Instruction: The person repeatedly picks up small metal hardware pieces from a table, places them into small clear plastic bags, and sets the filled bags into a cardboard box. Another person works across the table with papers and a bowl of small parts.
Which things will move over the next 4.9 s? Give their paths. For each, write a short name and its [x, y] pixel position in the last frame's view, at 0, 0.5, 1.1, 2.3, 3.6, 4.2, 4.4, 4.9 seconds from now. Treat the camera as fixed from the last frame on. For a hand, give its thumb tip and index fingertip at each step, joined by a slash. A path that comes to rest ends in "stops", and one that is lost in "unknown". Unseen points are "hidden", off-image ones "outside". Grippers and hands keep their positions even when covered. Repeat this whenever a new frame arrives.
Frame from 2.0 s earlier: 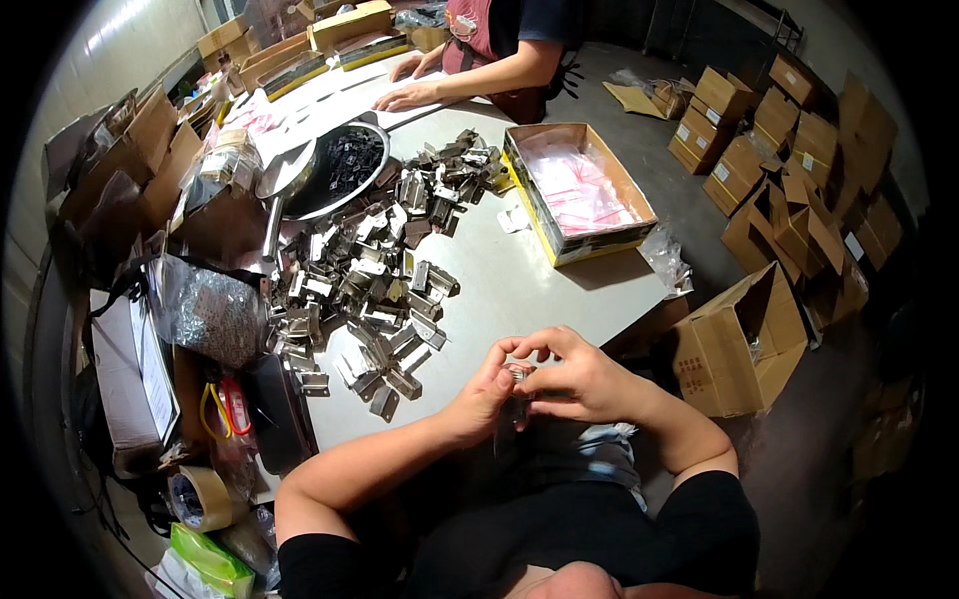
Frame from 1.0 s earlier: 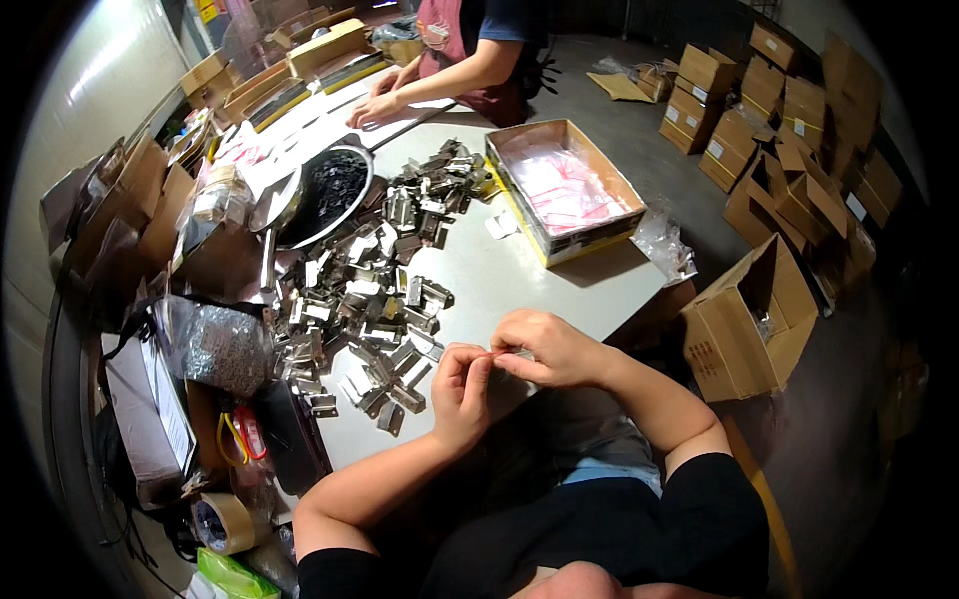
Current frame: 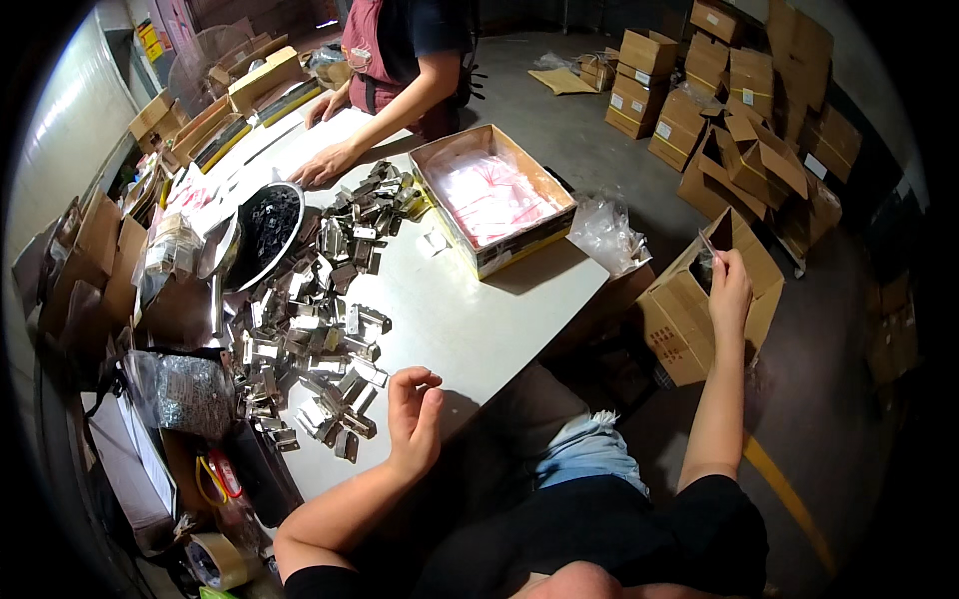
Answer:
small clear plastic bag: hidden hidden [499, 179] [503, 395] [472, 408] [499, 428] stops
metal hinge piece: hidden hidden hidden hidden hidden [428, 319] [461, 295] [534, 297]
metal hinge piece: hidden hidden hidden hidden hidden hidden [464, 310] [495, 327]
left hand: [436, 392]/[427, 374] [448, 390]/[438, 370] [460, 389]/[449, 373] [495, 412]/[505, 391] [486, 410]/[481, 386] [519, 451]/[516, 413] stops
right hand: [719, 257]/[719, 259] [481, 198]/[484, 188] [511, 178]/[515, 173] [360, 201]/[377, 184] [493, 459]/[477, 417] [433, 328]/[413, 310] [465, 303]/[452, 293] [531, 282]/[532, 278]

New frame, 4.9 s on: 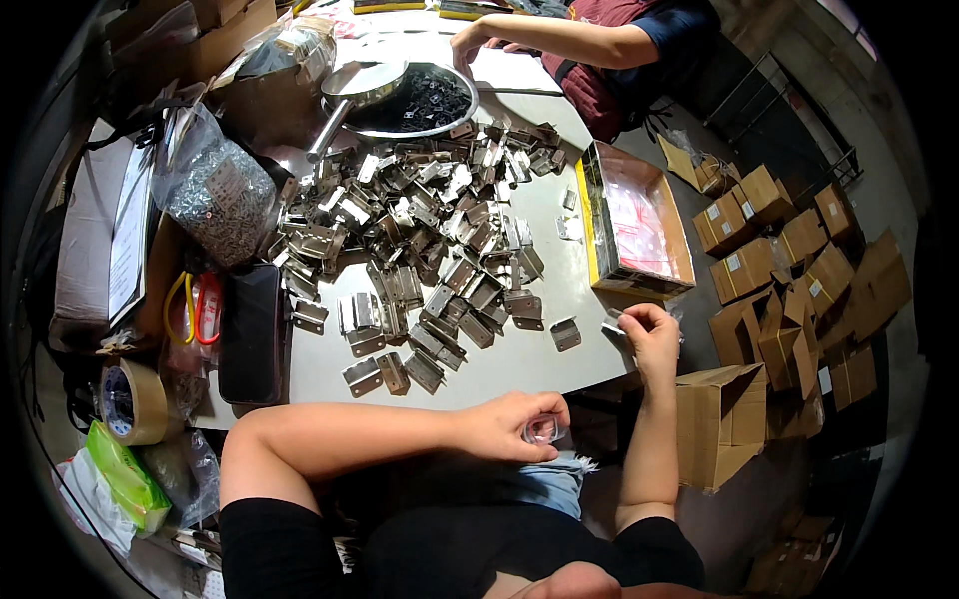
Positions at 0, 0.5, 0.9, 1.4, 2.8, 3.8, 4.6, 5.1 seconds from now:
small clear plastic bag: [541, 431] [539, 424] [534, 410] [536, 418] [537, 416] [541, 419] [540, 418] [527, 421]
metal hinge piece: [614, 332] [556, 331] [550, 395] hidden hidden hidden hidden hidden
metal hinge piece: [565, 334] [553, 347] [546, 406] hidden hidden hidden hidden hidden
metal hinge piece: [524, 310] [524, 310] [524, 310] [524, 310] [551, 371] hidden hidden hidden
metal hinge piece: [527, 264] [527, 264] [527, 264] [527, 264] [527, 264] [527, 264] [581, 329] [540, 400]
left hand: [551, 458]/[562, 427] [553, 453]/[562, 424] [554, 433]/[564, 400] [560, 435]/[565, 411] [563, 432]/[566, 403] [561, 443]/[566, 415] [557, 441]/[567, 409] [560, 431]/[566, 402]
right hand: [621, 319]/[623, 315] [574, 331]/[573, 325] [573, 398]/[570, 388] [545, 325]/[549, 315] [559, 369]/[559, 360] [559, 269]/[564, 270] [588, 349]/[588, 337] [562, 414]/[553, 410]

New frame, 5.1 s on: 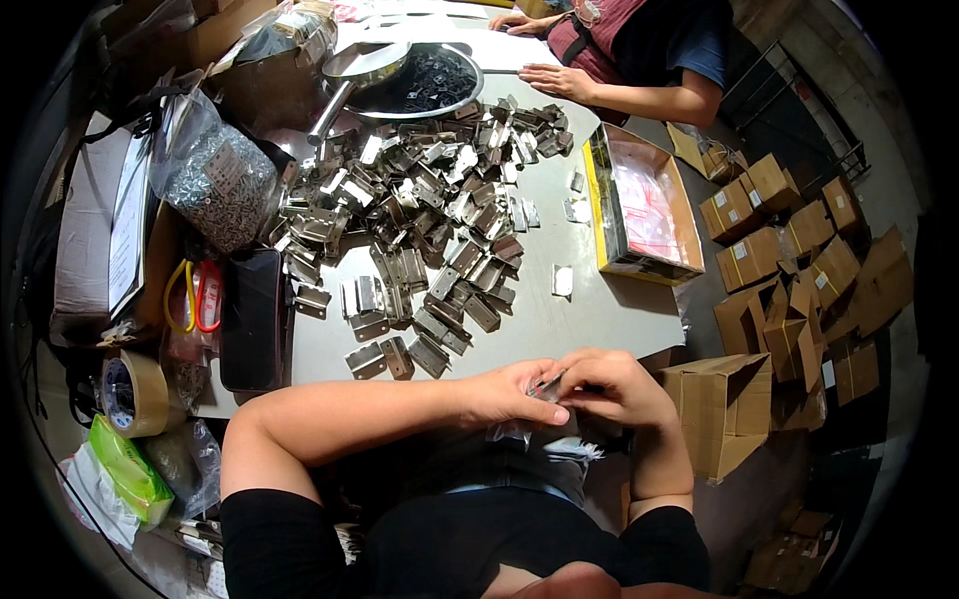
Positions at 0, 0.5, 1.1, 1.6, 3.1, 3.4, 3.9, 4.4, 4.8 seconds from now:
small clear plastic bag: [533, 407] [549, 410] [549, 404] [555, 403] [542, 403] [553, 352] [545, 348] [551, 362] [742, 390]
metal hinge piece: [563, 280] [565, 276] [519, 253] [516, 245] hidden hidden hidden hidden hidden
left hand: [567, 418]/[573, 388] [565, 439]/[578, 402] [565, 434]/[578, 395] [570, 425]/[581, 392] [572, 414]/[589, 376] [555, 375]/[557, 333] [534, 335]/[534, 335] [528, 342]/[528, 343] [538, 366]/[534, 351]
right hand: [569, 402]/[560, 396] [571, 270]/[583, 273] [524, 255]/[522, 240] [519, 247]/[525, 236] [564, 412]/[561, 395] [581, 373]/[591, 359] [551, 347]/[559, 334] [587, 364]/[597, 360] [752, 375]/[755, 382]

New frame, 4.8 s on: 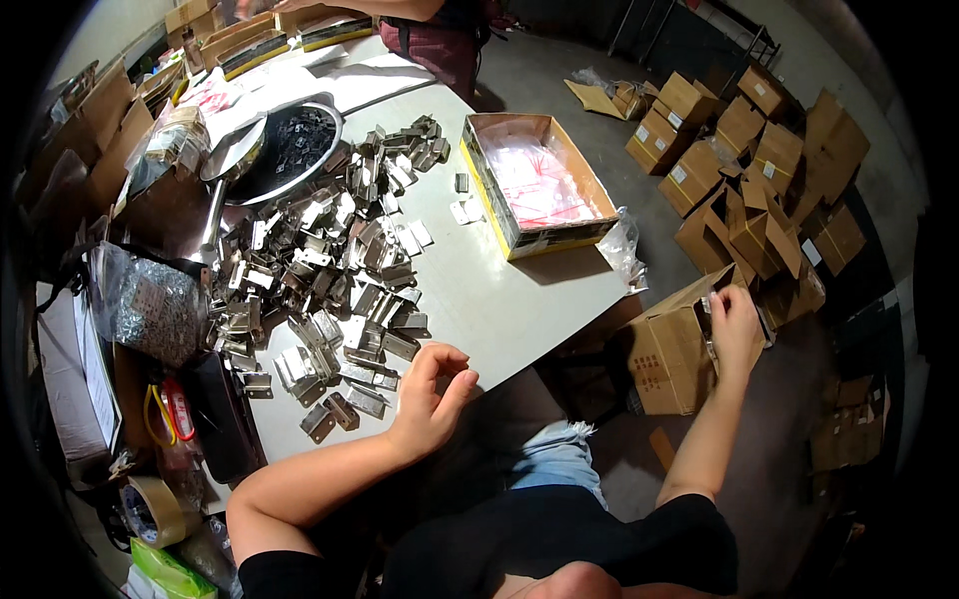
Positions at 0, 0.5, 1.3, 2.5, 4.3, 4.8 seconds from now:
small clear plastic bag: hidden hidden [470, 348] [490, 390] [498, 418] [504, 418]
metal hinge piece: hidden hidden hidden hidden [393, 320] [411, 311]
left hand: [470, 375]/[461, 363] [474, 373]/[464, 359] [451, 352]/[462, 337] [498, 407]/[492, 361] [519, 446]/[526, 417] [521, 448]/[527, 421]
right hand: [712, 296]/[718, 302] [520, 194]/[521, 184] [482, 342]/[502, 343] [502, 441]/[496, 411] [430, 359]/[404, 341] [422, 303]/[414, 293]

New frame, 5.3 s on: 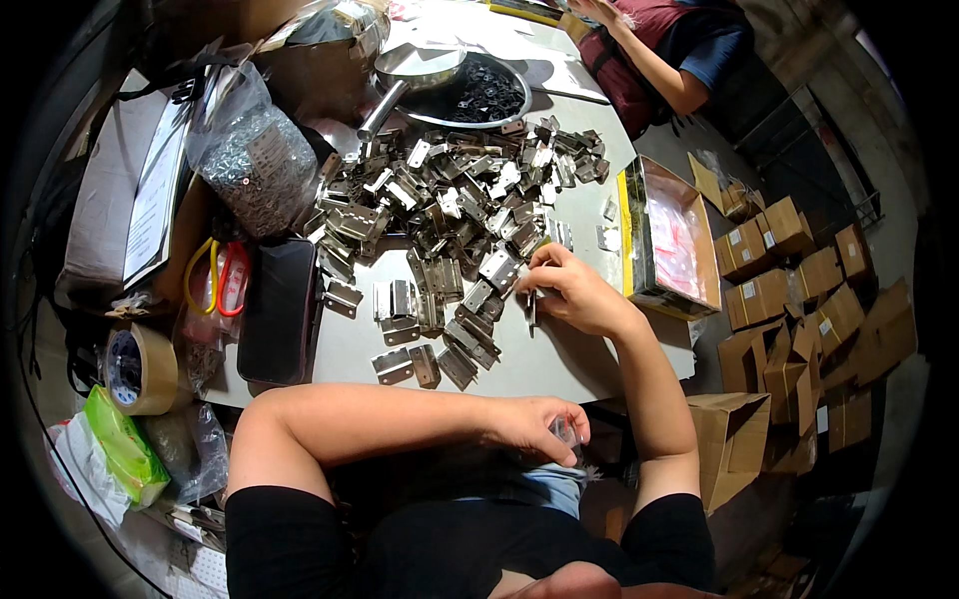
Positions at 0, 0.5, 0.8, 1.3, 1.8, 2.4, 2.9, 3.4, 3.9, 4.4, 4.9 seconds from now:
small clear plastic bag: [563, 434] [564, 410] [565, 413] [565, 411] [565, 417] [563, 411] [560, 413] [566, 423] [566, 435] [565, 440] [562, 428]
metal hinge piece: [530, 307] [574, 388] [574, 401] hidden hidden hidden hidden hidden hidden hidden hidden
metal hinge piece: hidden [549, 260] [549, 260] [549, 260] [549, 260] [582, 362] [573, 403] hidden hidden hidden hidden
metal hinge piece: [608, 238] [608, 238] [608, 238] [608, 238] [608, 238] [608, 238] [608, 238] [601, 296] [591, 353] [605, 348] [581, 343]
metal hinge piece: [610, 210] [610, 210] [610, 210] [610, 210] [610, 210] [610, 210] [610, 210] [610, 210] [610, 210] [610, 210] [573, 351]
left hand: [571, 469]/[583, 445] [585, 428]/[589, 402] [588, 434]/[589, 403] [585, 435]/[590, 407] [583, 446]/[593, 414] [584, 434]/[589, 404] [581, 436]/[590, 409] [576, 456]/[595, 421] [575, 467]/[596, 432] [570, 472]/[589, 439] [572, 458]/[585, 429]
right hand: [543, 304]/[526, 287] [597, 393]/[589, 378] [588, 405]/[584, 386] [569, 302]/[571, 300] [581, 244]/[591, 252] [593, 375]/[593, 362] [578, 412]/[570, 401] [574, 202]/[594, 192] [572, 356]/[587, 332] [599, 361]/[610, 350] [580, 361]/[589, 356]

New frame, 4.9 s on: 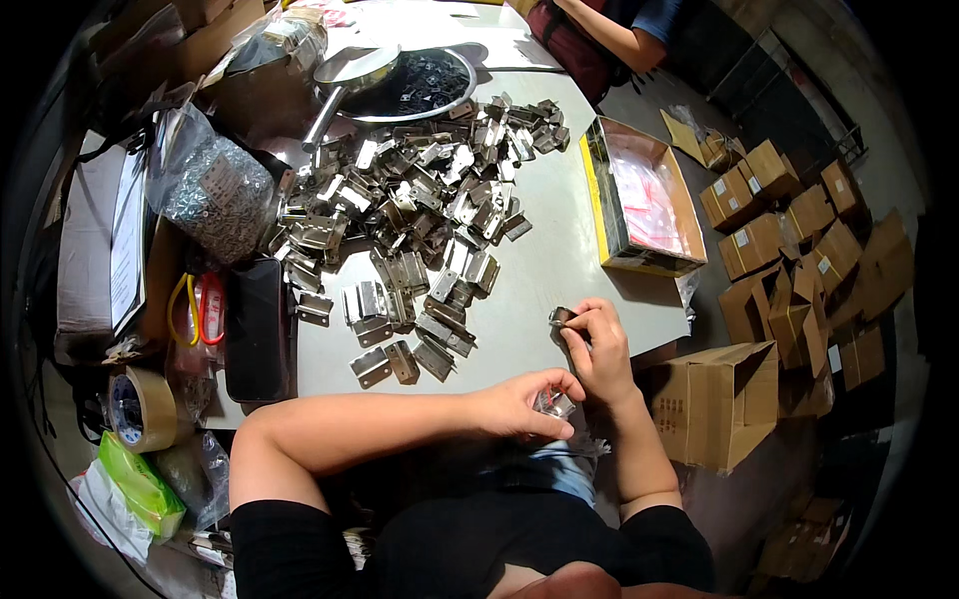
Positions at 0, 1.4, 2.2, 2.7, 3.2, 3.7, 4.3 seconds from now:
small clear plastic bag: [554, 406] [554, 397] [554, 351] [542, 347] [546, 354] [752, 365] hidden
left hand: [568, 436]/[579, 403] [569, 427]/[574, 377] [559, 391]/[559, 316] [534, 337]/[536, 328] [524, 337]/[521, 338] [532, 358]/[528, 342] [544, 364]/[538, 347]
right hand: [565, 334]/[573, 328] [576, 400]/[566, 378] [574, 378]/[584, 366] [563, 347]/[566, 334] [574, 355]/[581, 346] [751, 354]/[756, 359] [638, 215]/[650, 212]

